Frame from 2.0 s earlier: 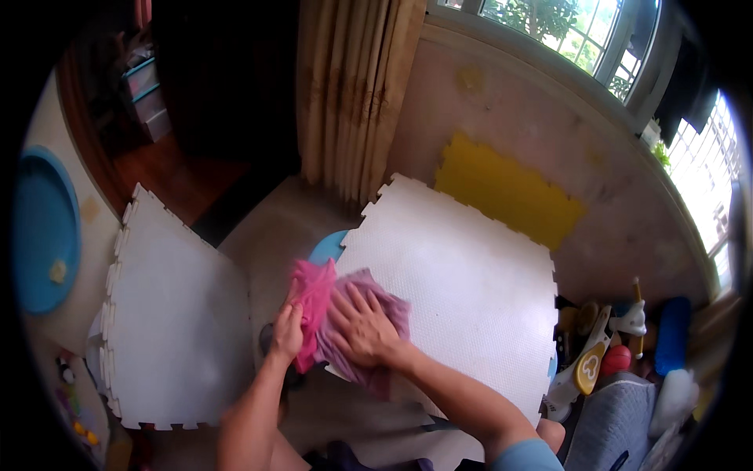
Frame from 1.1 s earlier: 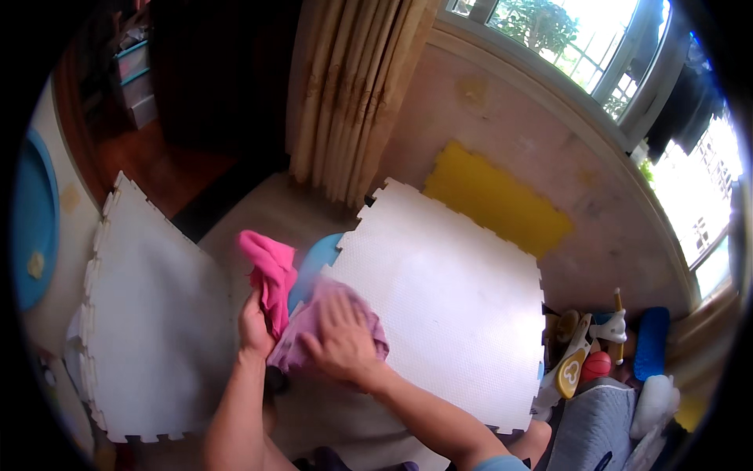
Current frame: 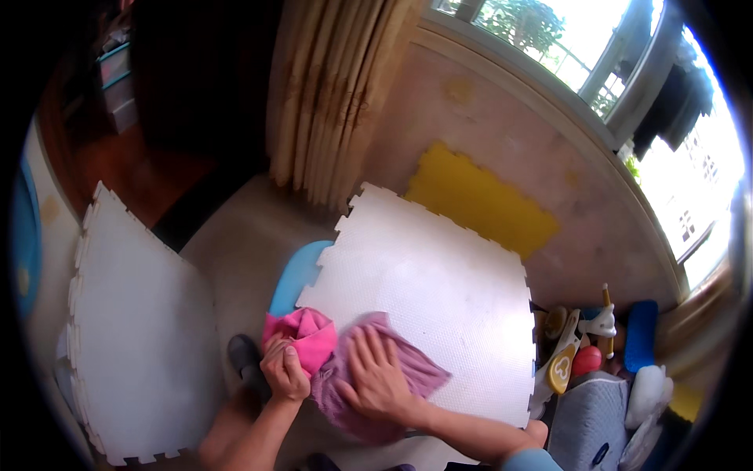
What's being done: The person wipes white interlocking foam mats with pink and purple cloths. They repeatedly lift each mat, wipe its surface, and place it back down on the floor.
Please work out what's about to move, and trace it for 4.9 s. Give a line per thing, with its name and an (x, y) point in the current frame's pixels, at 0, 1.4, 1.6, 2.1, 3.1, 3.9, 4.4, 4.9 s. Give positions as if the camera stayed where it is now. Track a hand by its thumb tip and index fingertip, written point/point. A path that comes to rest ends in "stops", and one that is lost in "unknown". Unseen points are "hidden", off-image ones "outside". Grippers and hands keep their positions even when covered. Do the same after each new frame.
bright pink cloth: (305, 336) (292, 327) (286, 323) (320, 336) outside outside stops
purple cloth: (376, 377) (430, 380) (436, 334) (437, 403) hidden hidden hidden hidden
white interlocking foam mat: (421, 301) (421, 307) (415, 308) (421, 302) (384, 268) (126, 224) (151, 326) (143, 320)
left hand: (289, 349)/(297, 349) (281, 339)/(284, 344) (275, 334)/(278, 338) (331, 334)/(320, 350) (312, 262)/(314, 249) (73, 297)/(82, 310) (179, 414)/(170, 412) (160, 410)/(158, 415)
right hand: (340, 378)/(350, 334) (407, 368)/(426, 341) (433, 318)/(452, 294) (405, 414)/(408, 392) outside/(411, 457) outside/(407, 459) stops

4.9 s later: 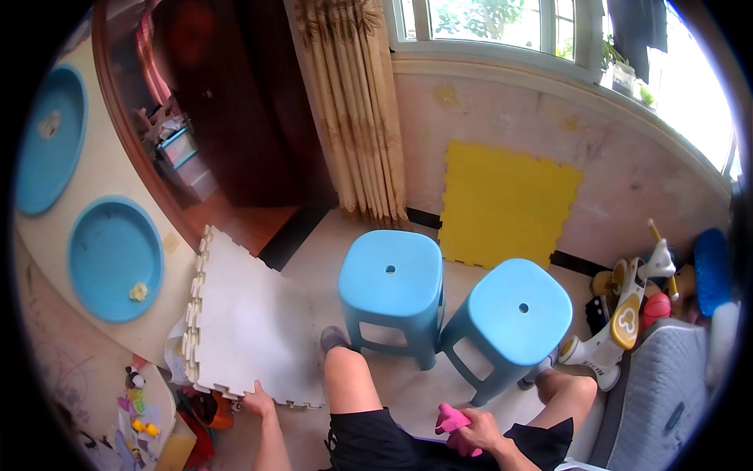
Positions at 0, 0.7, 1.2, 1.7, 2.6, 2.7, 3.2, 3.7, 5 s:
bright pink cloth: (454, 426) (483, 345) (482, 318) hidden hidden hidden (477, 394) (538, 344) (442, 298)
purple cloth: hidden hidden hidden hidden hidden hidden hidden (415, 361) (588, 323)
white interlocking foam mat with yellow side: (506, 206) (506, 206) (506, 206) (510, 207) (475, 294) (466, 296) (459, 289) stops
left hand: (257, 381)/(255, 388) (329, 289)/(325, 272) (479, 176)/(476, 168) (484, 169)/(489, 152) (400, 349)/(418, 333) (392, 375)/(407, 360) (443, 416)/(457, 409) (402, 355)/(410, 350) (438, 316)/(435, 312)
right hand: (460, 425)/(456, 413) (489, 340)/(480, 328) (495, 340)/(494, 330) (501, 360)/(500, 345) (440, 398)/(434, 393) (427, 440)/(419, 433) (510, 369)/(487, 363) (557, 332)/(547, 321) (572, 328)/(572, 319)

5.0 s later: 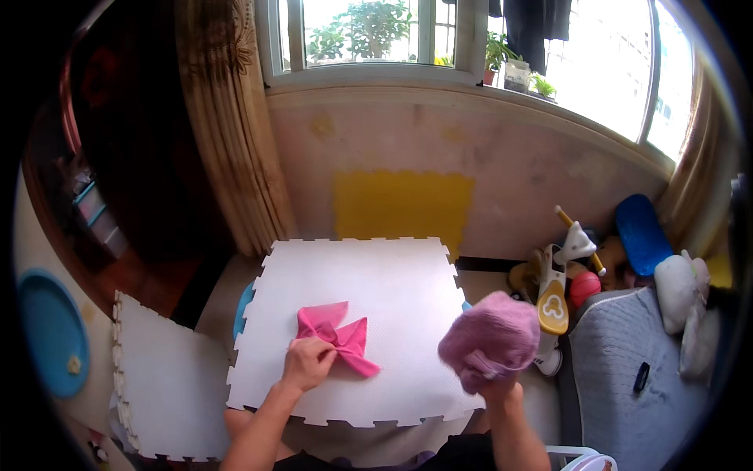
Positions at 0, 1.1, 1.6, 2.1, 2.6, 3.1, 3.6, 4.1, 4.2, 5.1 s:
bright pink cloth: (335, 336) (356, 349) (273, 328) (281, 328) (281, 331) (278, 329) (281, 328) (266, 344) (271, 340) (257, 345)
purple cloth: (491, 339) (440, 342) (342, 355) (390, 387) (441, 391) (448, 344) (382, 315) (418, 350) (371, 321) (291, 327)
white interlocking foam mat with yellow side: (355, 324) (355, 324) (355, 324) (355, 324) (355, 324) (355, 324) (355, 324) (355, 324) (355, 324) (345, 306)
left hand: (336, 354)/(332, 350) (373, 347)/(365, 323) (294, 329)/(281, 309) (298, 328)/(284, 308) (297, 328)/(284, 308) (294, 326)/(282, 306) (299, 325)/(286, 305) (282, 345)/(275, 325) (283, 341)/(278, 322) (242, 335)/(246, 333)
right hand: (472, 349)/(471, 339) (415, 348)/(436, 318) (321, 349)/(336, 321) (356, 398)/(372, 371) (410, 411)/(434, 375) (429, 357)/(445, 325) (351, 324)/(364, 295) (388, 347)/(407, 318) (342, 321)/(355, 291) (269, 331)/(264, 305)

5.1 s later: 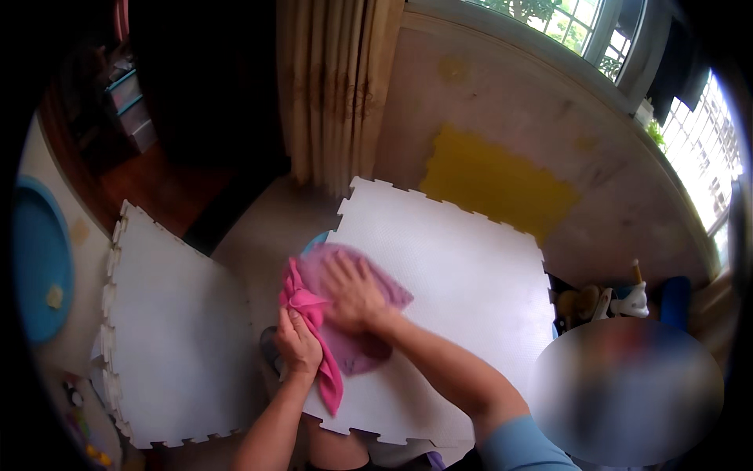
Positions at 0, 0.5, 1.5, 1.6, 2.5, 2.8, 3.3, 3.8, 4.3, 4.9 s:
bright pink cloth: (308, 324) (305, 333) (322, 306) (317, 303) (310, 319) (318, 319) (314, 325) (319, 394) outside (293, 387)
purple cloth: (353, 304) (352, 364) (405, 353) (396, 307) (353, 314) (363, 281) (514, 357) (525, 352) (470, 355) (537, 384)
white interlocking foam mat with yellow side: (433, 300) (429, 305) (438, 309) (436, 310) (429, 303) (438, 304) (436, 308) (430, 333) (470, 371) (465, 369)
left hand: (292, 309)/(295, 303) (300, 290)/(315, 286) (331, 317)/(332, 298) (325, 317)/(328, 299) (297, 317)/(303, 305) (301, 310)/(309, 297) (326, 315)/(320, 302) (315, 378)/(313, 376) outside/(363, 462) (319, 368)/(313, 367)
right hand: (323, 304)/(322, 267) (305, 385)/(309, 343) (377, 362)/(387, 325) (379, 313)/(393, 279) (327, 342)/(328, 301) (332, 300)/(342, 264) (509, 362)/(528, 342) (511, 349)/(512, 333) (514, 333)/(495, 316) (556, 367)/(543, 353)

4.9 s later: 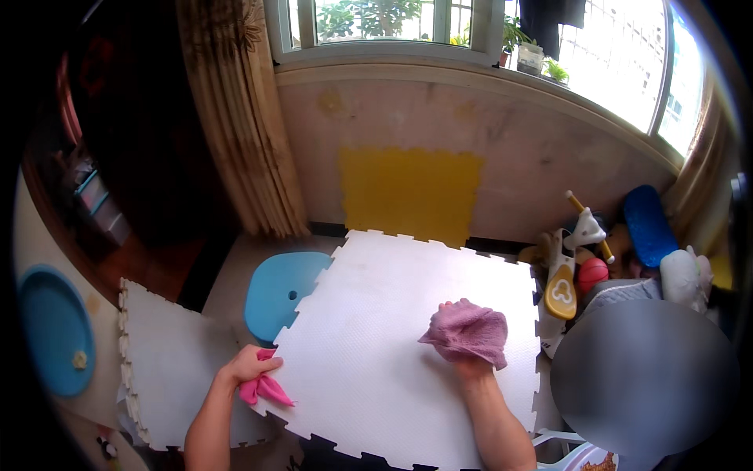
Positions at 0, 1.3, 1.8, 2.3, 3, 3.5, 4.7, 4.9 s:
bright pink cloth: (264, 382) (322, 364) (318, 343) (312, 341) (297, 333) (282, 324) stops
purple cloth: (468, 332) (501, 335) (491, 330) (395, 398) (429, 348) (425, 287) (364, 282) (444, 301)
white interlocking foam mat with yellow side: (412, 341) (383, 325) (383, 325) (382, 322) (357, 295) stops
left hand: (278, 361)/(276, 363) (333, 382)/(329, 379) (349, 344)/(330, 314) (347, 341)/(329, 312) (322, 323)/(302, 301) (302, 312)/(289, 294) stops
right hand: (480, 311)/(462, 302) (484, 330)/(488, 316) (503, 311)/(503, 297) (389, 437)/(388, 395) (449, 380)/(431, 344) (404, 286)/(417, 264) (354, 293)/(362, 265) (429, 316)/(440, 287)

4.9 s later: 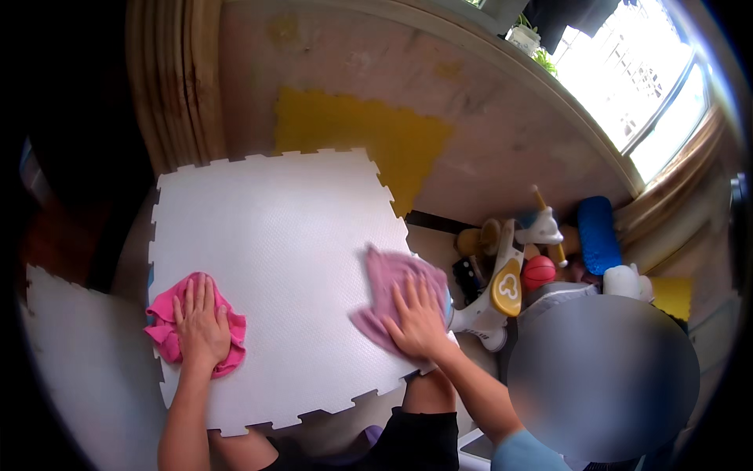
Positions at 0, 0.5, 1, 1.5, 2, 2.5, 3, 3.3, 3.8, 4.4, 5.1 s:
bright pink cloth: (196, 323) (196, 324) (171, 315) (175, 296) (179, 282) (179, 270) (172, 269) (174, 273) (175, 275) (177, 282) (171, 273)
purple cloth: (400, 299) (376, 286) (328, 293) (250, 348) (199, 371) (226, 309) (264, 303) (253, 356) (410, 311) (333, 285) (224, 220)
left hand: (220, 310)/(203, 280) (225, 310)/(207, 280) (197, 299)/(184, 269) (195, 279)/(190, 250) (192, 278)/(199, 250) (189, 275)/(197, 254) (183, 261)/(188, 248) (195, 272)/(190, 246) (197, 276)/(192, 249) (182, 269)/(185, 268) (189, 274)/(188, 258)
right hand: (381, 318)/(395, 280) (344, 307)/(355, 271) (300, 327)/(313, 283) (234, 374)/(224, 333) (180, 386)/(167, 350) (207, 332)/(208, 289) (241, 332)/(248, 288) (232, 372)/(229, 331) (386, 314)/(404, 279) (311, 296)/(320, 258) (207, 231)/(223, 199)

